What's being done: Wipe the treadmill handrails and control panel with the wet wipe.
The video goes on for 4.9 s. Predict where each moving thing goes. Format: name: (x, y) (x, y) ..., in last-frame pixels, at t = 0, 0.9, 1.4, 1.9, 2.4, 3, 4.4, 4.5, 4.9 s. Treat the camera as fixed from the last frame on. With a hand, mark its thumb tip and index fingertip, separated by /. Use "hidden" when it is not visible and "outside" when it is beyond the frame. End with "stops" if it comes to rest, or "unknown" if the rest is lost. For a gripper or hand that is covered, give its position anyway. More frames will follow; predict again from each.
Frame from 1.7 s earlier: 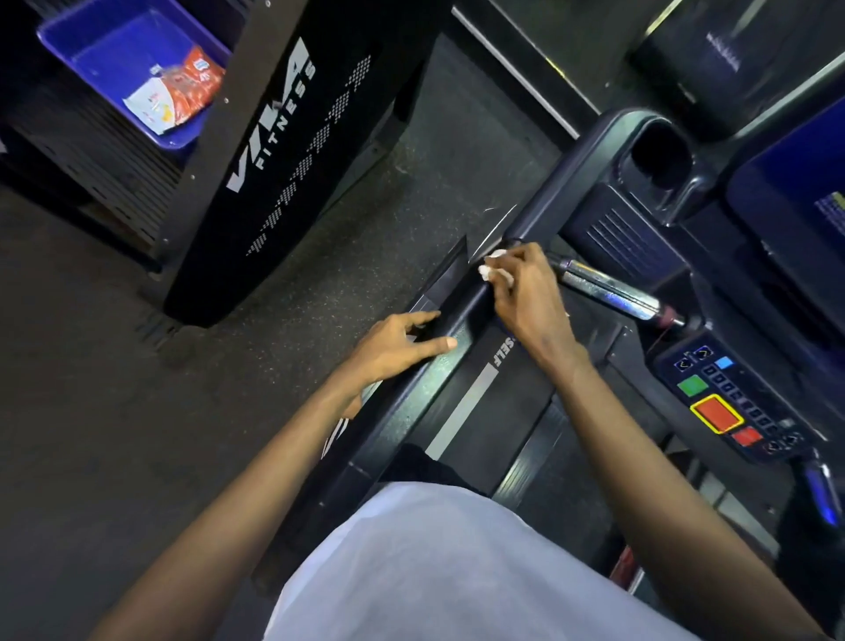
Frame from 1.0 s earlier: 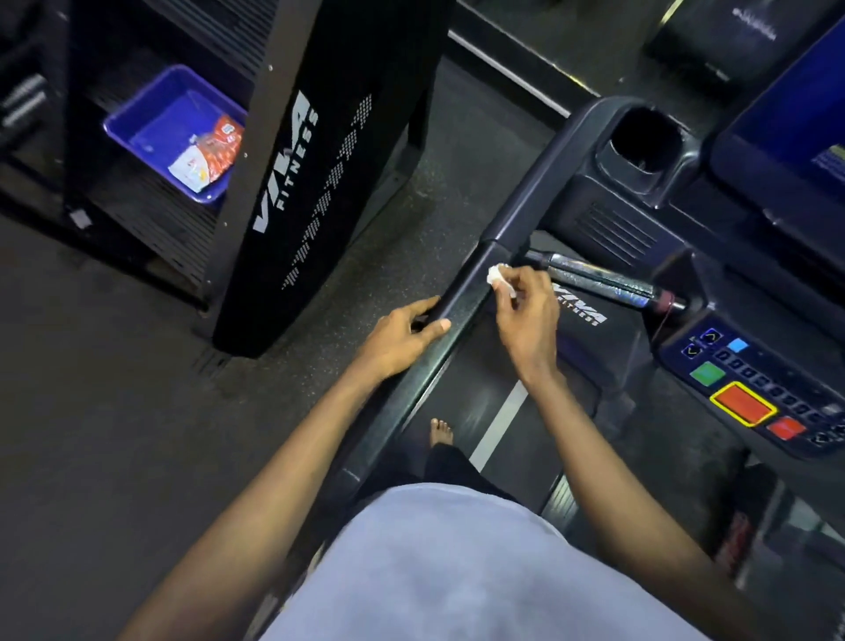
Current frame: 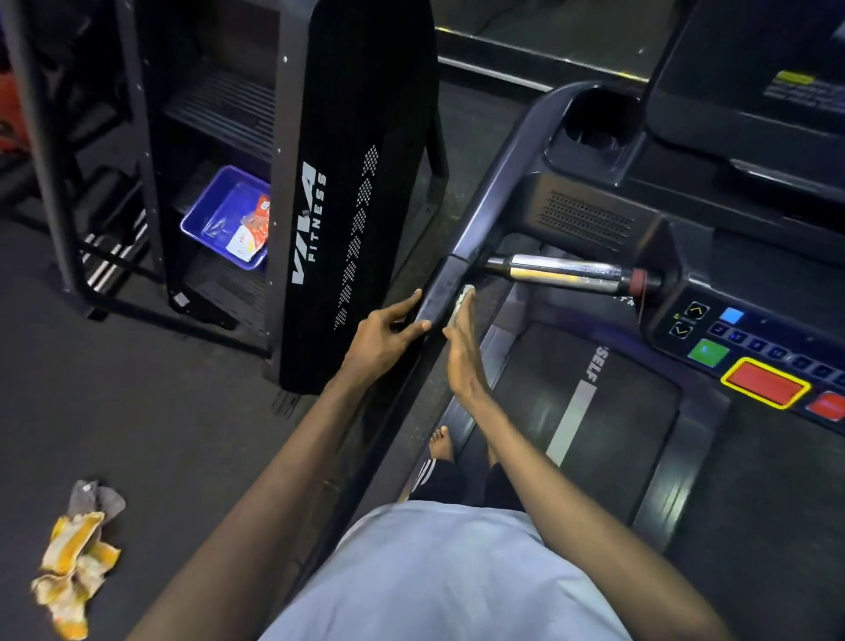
white wet wipe: (462, 299) (459, 285) (464, 305) (471, 315) (645, 418) outside outside outside outside
left hand: (431, 324)/(420, 289) (422, 332)/(417, 295) (429, 331)/(417, 291) (427, 331)/(413, 292) (539, 384)/(563, 351) outside outside outside outside
right hand: (446, 319)/(470, 290) (444, 316)/(465, 282) (463, 312)/(460, 297) (476, 317)/(473, 313) (664, 438)/(653, 411) outside outside outside outside

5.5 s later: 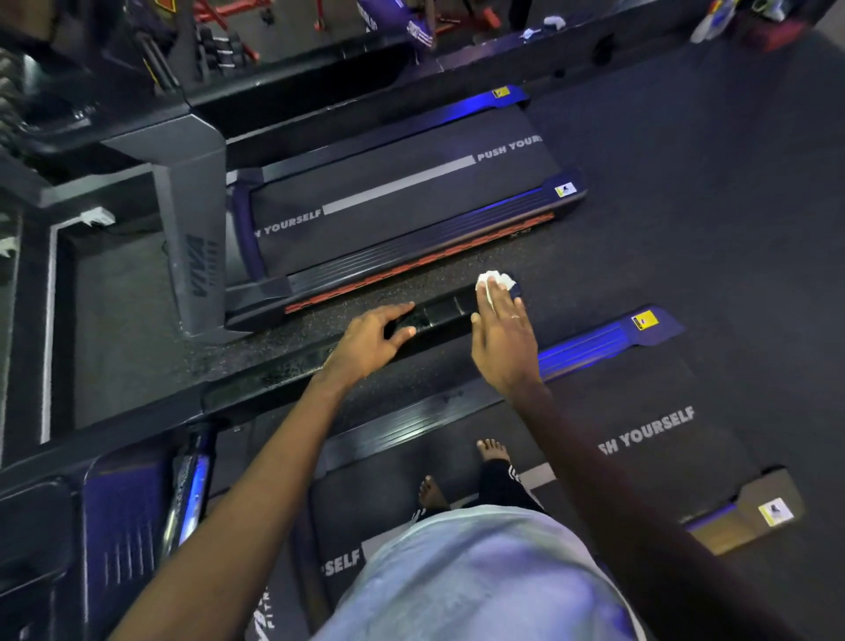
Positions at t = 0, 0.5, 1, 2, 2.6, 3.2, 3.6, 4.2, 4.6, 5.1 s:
white wet wipe: (495, 282) (508, 283) (499, 315) (522, 278) (519, 310) (500, 271) (494, 269) (482, 274) (465, 281) (440, 291)
left hand: (413, 330)/(411, 304) (429, 324)/(428, 296) (433, 322)/(430, 296) (463, 315)/(460, 284) (491, 296)/(471, 279) (481, 299)/(466, 282) (460, 301)/(447, 287) (435, 314)/(419, 296) (429, 312)/(413, 301) (420, 315)/(407, 306)
right hand: (480, 320)/(487, 285) (481, 323)/(501, 287) (463, 333)/(500, 309) (512, 309)/(512, 281) (517, 308)/(506, 291) (525, 280)/(493, 262) (514, 266)/(486, 267) (480, 271)/(465, 276) (463, 274)/(452, 284) (446, 283)/(434, 295)

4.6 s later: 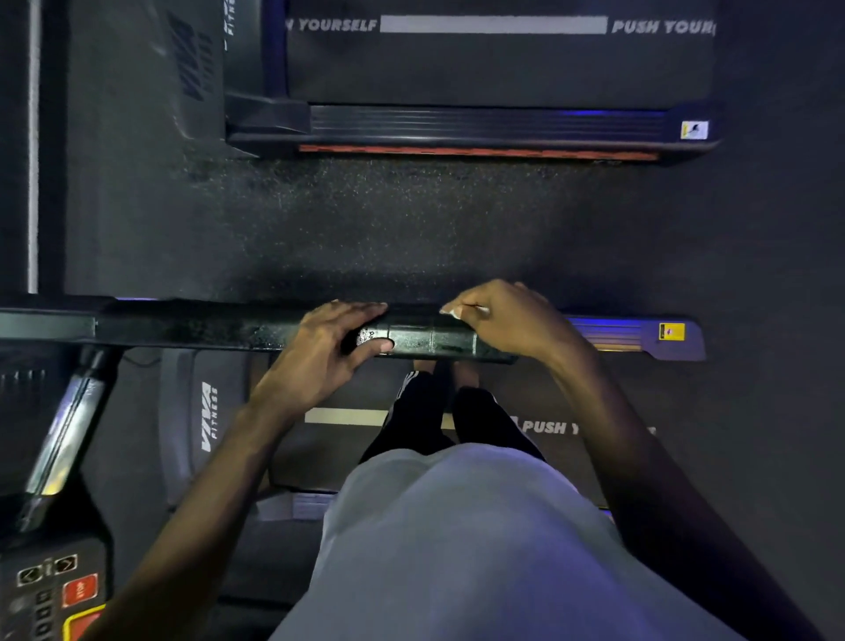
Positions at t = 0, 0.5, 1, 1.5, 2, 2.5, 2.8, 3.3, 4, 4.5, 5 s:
white wet wipe: (456, 312) (420, 308) (409, 307) (426, 312) (402, 308) (387, 310) (395, 310) (353, 305) (404, 328) (439, 339) (400, 351)
left hand: (388, 343)/(383, 304) (374, 344)/(375, 304) (356, 345)/(351, 302) (349, 349)/(343, 304) (341, 350)/(342, 299) (308, 349)/(321, 300) (301, 344)/(317, 301) (298, 344)/(311, 299) (301, 344)/(319, 301) (303, 347)/(325, 308) (311, 344)/(328, 310)
right hand: (457, 305)/(439, 307) (430, 303)/(412, 307) (422, 304)/(405, 292) (425, 309)/(419, 307) (417, 309)/(412, 316) (391, 309)/(380, 301) (406, 320)/(404, 316) (368, 306)/(358, 300) (405, 346)/(401, 326) (435, 348)/(436, 327) (393, 366)/(397, 359)

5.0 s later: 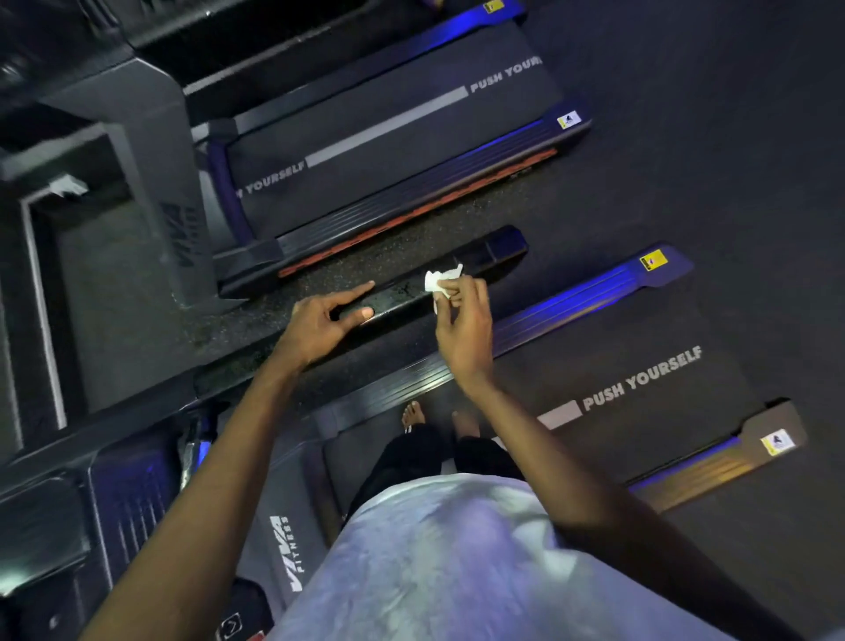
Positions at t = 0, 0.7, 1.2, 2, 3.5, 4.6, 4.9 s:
white wet wipe: (441, 282) (438, 312) (417, 315) (406, 280) (361, 292) (313, 310) (327, 304)
left hand: (372, 311)/(373, 281) (375, 313)/(376, 283) (352, 341)/(351, 297) (331, 339)/(325, 305) (318, 343)/(306, 314) (298, 347)/(298, 324) (292, 347)/(291, 324)
right hand: (442, 298)/(442, 289) (430, 317)/(441, 312) (421, 315)/(432, 312) (414, 283)/(405, 274) (372, 292)/(376, 285) (324, 301)/(332, 315) (330, 297)/(339, 313)

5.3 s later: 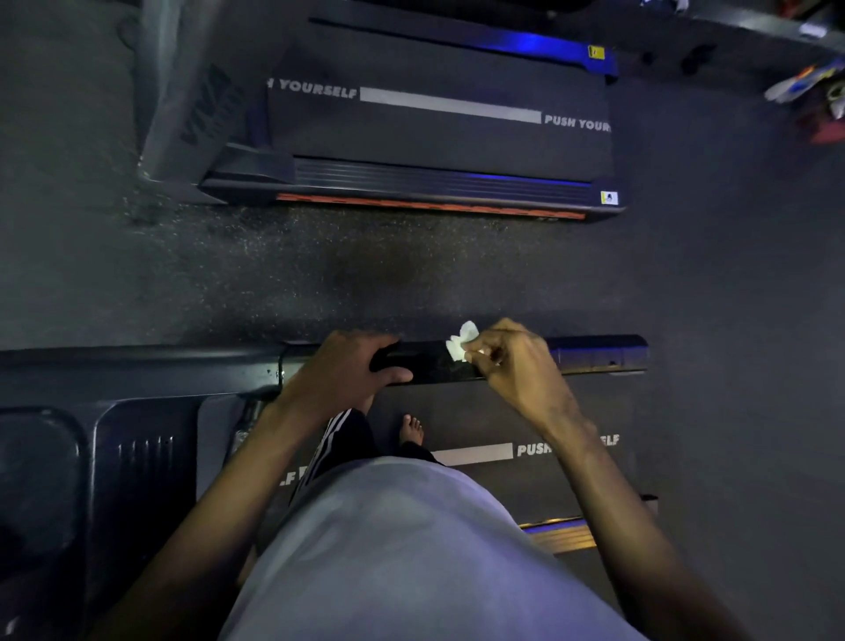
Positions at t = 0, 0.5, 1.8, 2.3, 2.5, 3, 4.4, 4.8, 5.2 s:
white wet wipe: (462, 341) (447, 347) (408, 338) (372, 343) (394, 348) (411, 374) (430, 386) (406, 391) (359, 398)
left hand: (412, 373)/(397, 334) (395, 375)/(385, 337) (360, 376)/(352, 340) (341, 379)/(326, 337) (333, 379)/(323, 334) (344, 374)/(343, 338) (335, 376)/(335, 340) (305, 386)/(297, 348) (287, 380)/(289, 348)
right hand: (469, 356)/(459, 346) (448, 368)/(439, 349) (410, 334)/(400, 336) (387, 347)/(372, 340) (406, 359)/(393, 350) (421, 391)/(408, 379) (431, 392)/(434, 387) (405, 393)/(418, 392) (377, 406)/(365, 402)

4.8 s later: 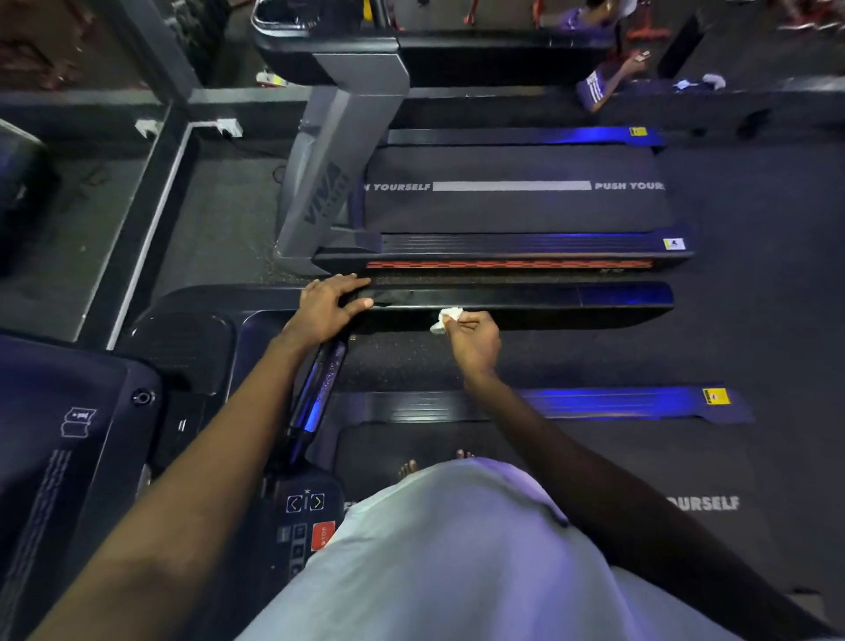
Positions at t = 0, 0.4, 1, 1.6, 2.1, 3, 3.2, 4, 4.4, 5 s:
white wet wipe: (446, 319) (410, 322) (403, 293) (365, 292) (379, 281) (424, 283) (428, 287) (409, 296) (394, 290) (385, 288)
left hand: (370, 303)/(367, 285) (359, 302)/(362, 283) (356, 300)/(354, 281) (340, 295)/(336, 281) (342, 291)/(344, 278) (360, 298)/(360, 280) (361, 297)/(361, 281) (365, 302)/(356, 285) (367, 301)/(356, 284) (341, 359)/(313, 339)
right hand: (446, 320)/(456, 320) (423, 329)/(415, 326) (415, 306)/(403, 295) (375, 301)/(366, 290) (384, 294)/(379, 276) (413, 286)/(419, 289) (425, 293)/(430, 296) (415, 293)/(410, 298) (407, 292)/(402, 293) (387, 294)/(383, 289)

